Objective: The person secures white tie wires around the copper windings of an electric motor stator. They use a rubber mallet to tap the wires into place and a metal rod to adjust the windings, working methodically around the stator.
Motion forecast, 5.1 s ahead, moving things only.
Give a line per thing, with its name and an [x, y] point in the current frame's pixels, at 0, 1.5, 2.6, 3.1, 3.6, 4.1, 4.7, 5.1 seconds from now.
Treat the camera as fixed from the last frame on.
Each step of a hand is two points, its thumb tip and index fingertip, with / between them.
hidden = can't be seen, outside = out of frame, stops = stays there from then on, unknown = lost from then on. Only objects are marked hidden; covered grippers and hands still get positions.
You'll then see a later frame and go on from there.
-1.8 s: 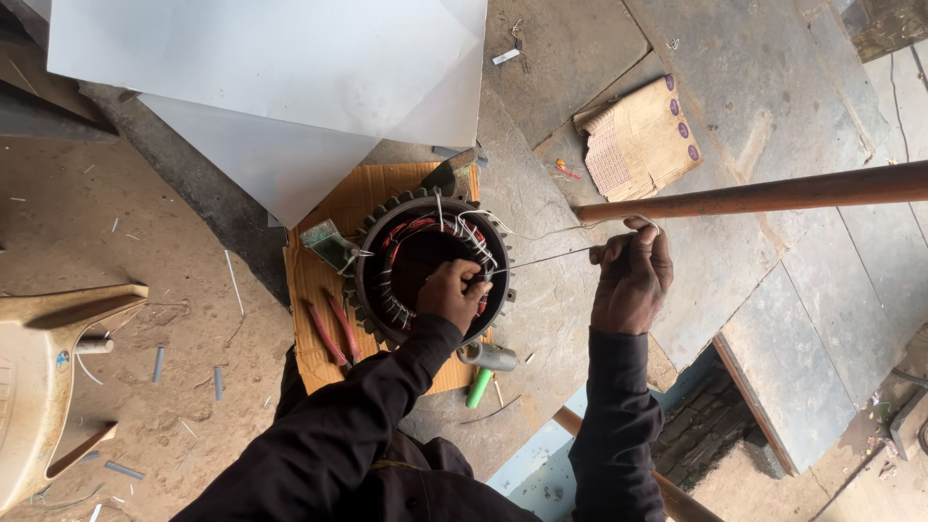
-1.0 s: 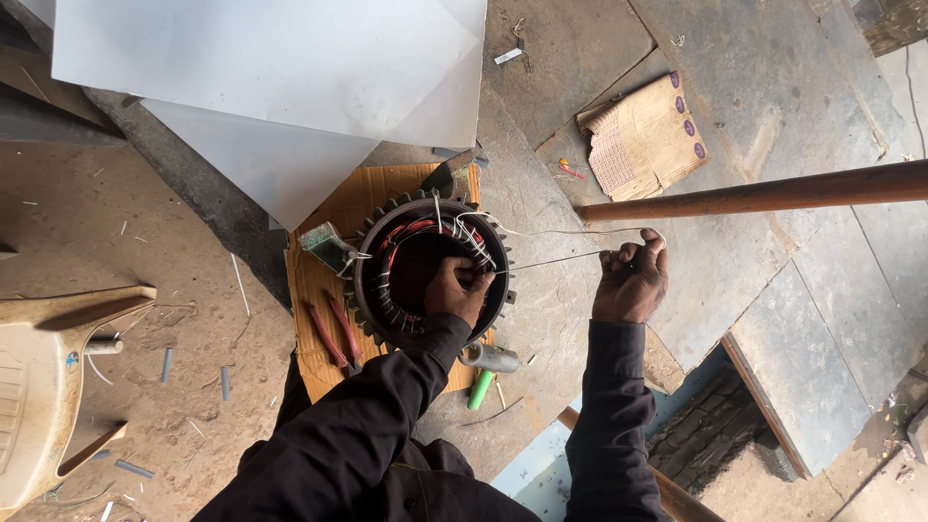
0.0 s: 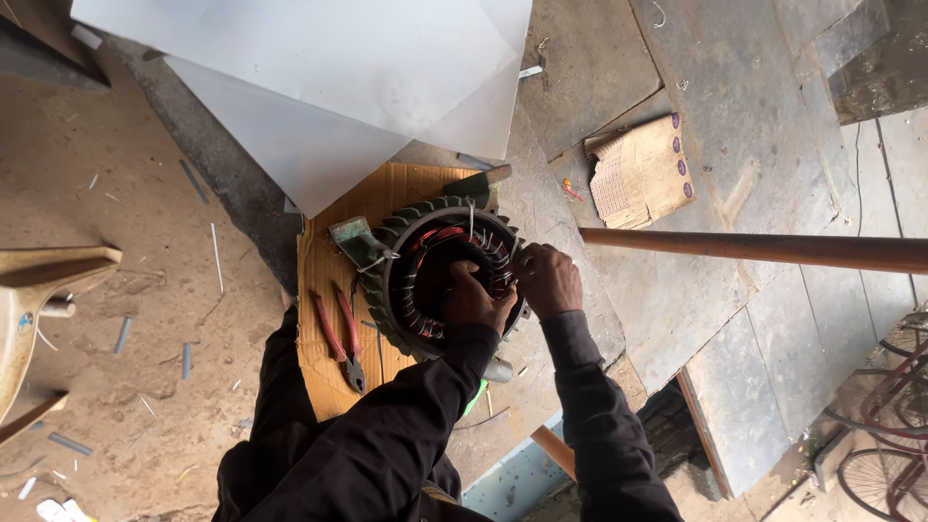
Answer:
white tie string: [513, 276] [510, 278] [576, 272] [588, 248] [541, 247] [453, 233] stops
left hand: [516, 287]/[473, 265] [524, 292]/[478, 265] [520, 289]/[482, 263] [506, 283]/[512, 290] [468, 271]/[465, 261] [475, 281]/[451, 280] stops
right hand: [514, 261]/[519, 258] [514, 273]/[514, 272] [698, 287]/[676, 287] [745, 210]/[728, 239] [624, 204]/[624, 206] [503, 295]/[514, 288] [496, 300]/[509, 289] [499, 287]/[510, 286]

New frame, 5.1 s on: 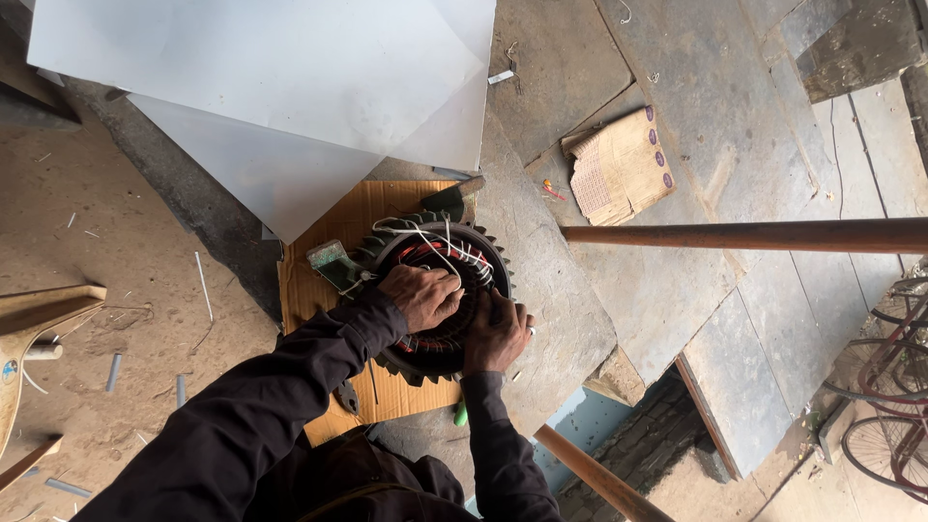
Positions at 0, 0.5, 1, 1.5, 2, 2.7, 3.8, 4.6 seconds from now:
rubber mallet with green handle: [461, 415] [461, 415] [461, 415] [461, 415] [487, 389] [543, 361] [497, 318] [501, 311]
right hand: [484, 295]/[495, 293] [487, 296]/[496, 285] [484, 305]/[497, 295] [482, 305]/[489, 304] [476, 379]/[501, 377] [549, 378]/[565, 361] [539, 341]/[544, 331] [535, 333]/[549, 327]

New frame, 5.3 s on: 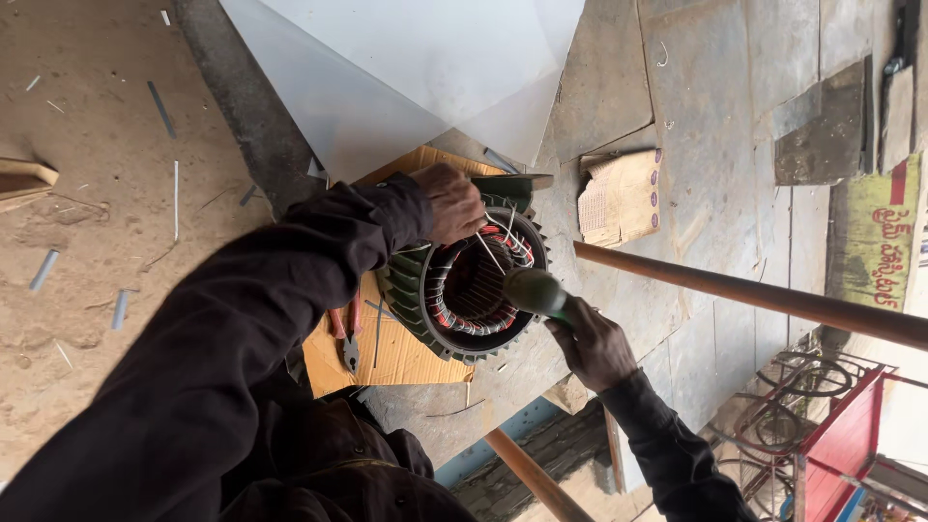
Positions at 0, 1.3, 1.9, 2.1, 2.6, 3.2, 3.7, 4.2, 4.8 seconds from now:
rubber mallet with green handle: [542, 297] [486, 301] [510, 296] [517, 311] [574, 312] [578, 341] [498, 366] [489, 376] [489, 376]
white tie string: [490, 252] [496, 258] [495, 250] [497, 254] [499, 260] [484, 252] [497, 261] [548, 282] [610, 308]
left hand: [482, 229]/[452, 231] [496, 224]/[467, 227] [492, 224]/[467, 225] [491, 224]/[464, 226] [493, 223]/[465, 227] [476, 220]/[448, 218] [475, 237]/[448, 228] [562, 256]/[541, 258] [574, 273]/[566, 269]
right hand: [548, 321]/[554, 294] [514, 311]/[507, 288] [531, 321]/[533, 295] [534, 332]/[535, 306] [576, 338]/[585, 320] [552, 350]/[573, 341] [498, 373]/[476, 367] [550, 338]/[555, 316] [700, 316]/[686, 310]

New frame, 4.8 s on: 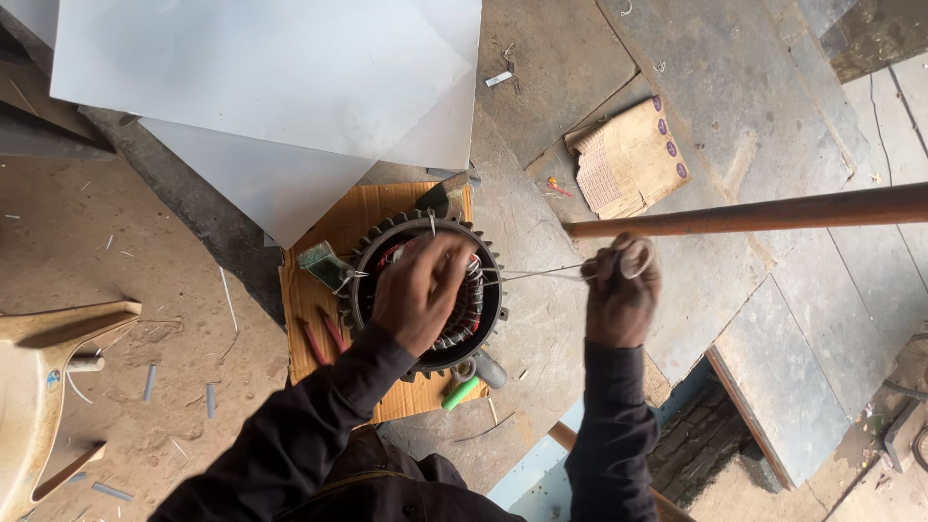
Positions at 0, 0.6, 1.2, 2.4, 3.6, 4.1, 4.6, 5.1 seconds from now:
white tie string: [542, 273] [566, 257] [576, 265] [559, 269] [466, 269] [489, 280] [490, 280] [490, 257]
left hand: [461, 253]/[464, 252] [470, 301]/[486, 272] [487, 293]/[478, 284] [477, 290]/[449, 276] [488, 287]/[448, 274] [488, 286]/[450, 275] stops
right hand: [634, 248]/[616, 248] [708, 210]/[687, 216] [719, 233]/[698, 235] [681, 242]/[673, 241] [481, 283]/[491, 286] [504, 294]/[494, 275] [495, 285]/[500, 283] [579, 232]/[571, 253]

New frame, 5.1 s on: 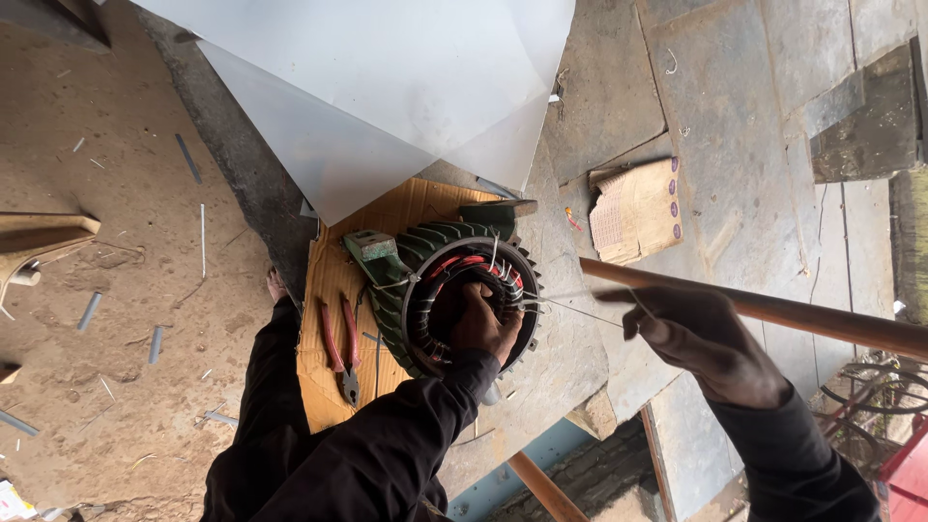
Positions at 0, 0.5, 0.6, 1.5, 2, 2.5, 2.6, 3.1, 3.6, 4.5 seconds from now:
rubber mallet with green handle: [492, 394] [492, 394] [492, 394] [492, 394] [492, 394] [492, 394] [492, 394] [492, 394] [490, 370] [508, 279]
white tie string: [568, 303] [628, 319] [631, 321] [531, 199] [493, 225] [489, 219] [488, 214] [472, 243] stops
left hand: [521, 314]/[487, 293] [518, 313]/[484, 294] [519, 314]/[490, 294] [501, 257]/[505, 275] [533, 248]/[529, 266] [534, 243]/[526, 262] [534, 244]/[527, 261] [452, 266]/[439, 262] [433, 269]/[440, 256] [457, 271]/[431, 276]
right hand: [684, 316]/[653, 325] [823, 344]/[767, 349] [836, 344]/[788, 356] [672, 252]/[684, 237] [474, 318]/[497, 311] [479, 312]/[499, 306] [486, 309]/[496, 306] [456, 384]/[473, 403] [451, 383]/[445, 387] [491, 353]/[507, 343]

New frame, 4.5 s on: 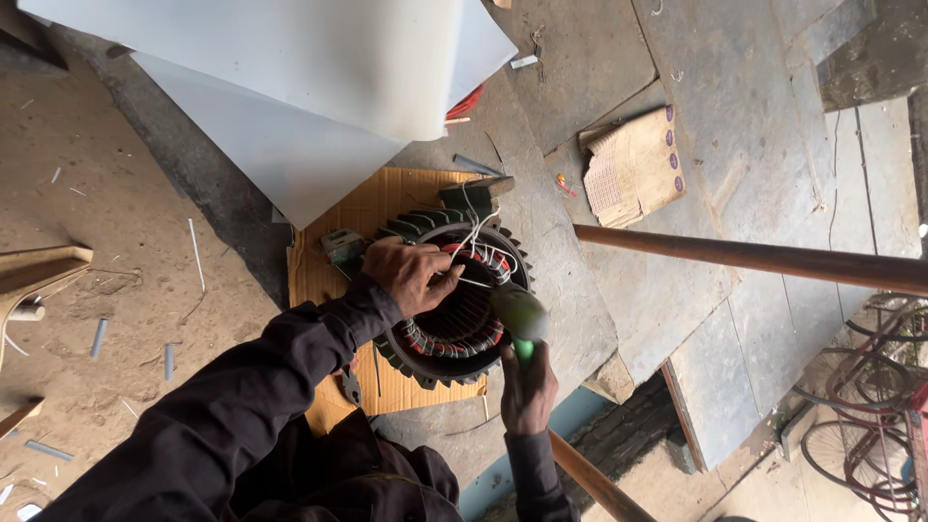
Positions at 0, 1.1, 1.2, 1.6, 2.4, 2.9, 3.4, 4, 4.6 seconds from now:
rubber mallet with green handle: [519, 320] [546, 344] [514, 321] [442, 345] [441, 340] [478, 312] [574, 336] [533, 326] [590, 360]
right hand: [506, 347]/[520, 335] [529, 347]/[543, 333] [523, 346]/[537, 334] [491, 373]/[501, 349] [492, 356]/[502, 336] [511, 356]/[521, 334] [562, 362]/[564, 352] [519, 353]/[526, 344] [560, 376]/[552, 370]

